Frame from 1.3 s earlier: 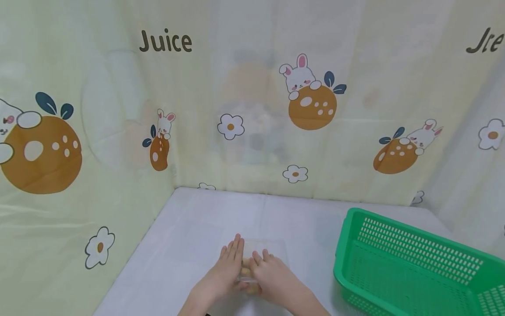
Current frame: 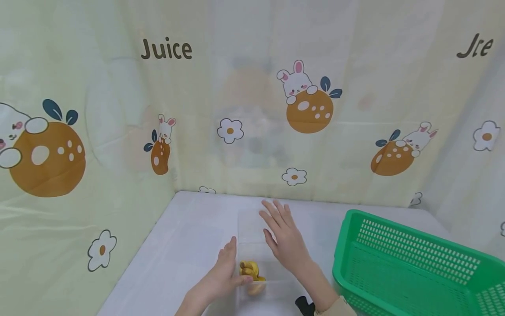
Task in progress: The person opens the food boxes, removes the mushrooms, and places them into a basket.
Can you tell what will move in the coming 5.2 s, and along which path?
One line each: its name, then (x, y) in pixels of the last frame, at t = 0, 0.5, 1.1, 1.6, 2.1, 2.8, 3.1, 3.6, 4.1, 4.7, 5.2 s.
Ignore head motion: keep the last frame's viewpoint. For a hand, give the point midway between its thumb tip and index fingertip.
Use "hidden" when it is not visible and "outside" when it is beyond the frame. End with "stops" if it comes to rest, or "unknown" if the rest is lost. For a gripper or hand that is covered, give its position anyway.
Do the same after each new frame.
yellow-brown mushroom: (255, 281) (255, 281) (255, 281) (255, 281) (255, 281) (253, 280) (253, 279) (260, 271) (280, 256) (360, 247) (359, 268)
right hand: (271, 220) (274, 223) (274, 230) (264, 242) (259, 265) (255, 269) (256, 270) (266, 258) (291, 240) (370, 235) (368, 255)

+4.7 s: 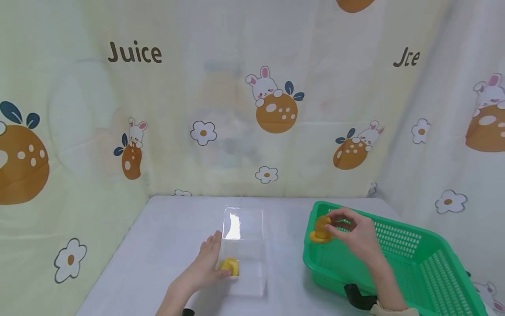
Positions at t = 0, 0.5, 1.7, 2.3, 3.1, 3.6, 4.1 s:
yellow-brown mushroom: (322, 230) (323, 250) (324, 270) stops
right hand: (331, 220) (331, 239) (312, 240) (262, 241) (229, 262) stops

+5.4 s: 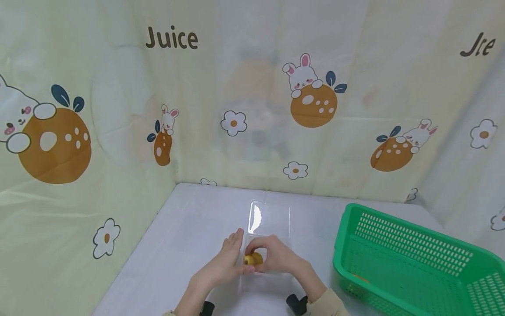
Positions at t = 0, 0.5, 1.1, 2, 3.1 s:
yellow-brown mushroom: (254, 259) (261, 250) (305, 226) (368, 243) (357, 263)
right hand: (256, 259) (268, 241) (317, 221) (371, 237) (366, 253)

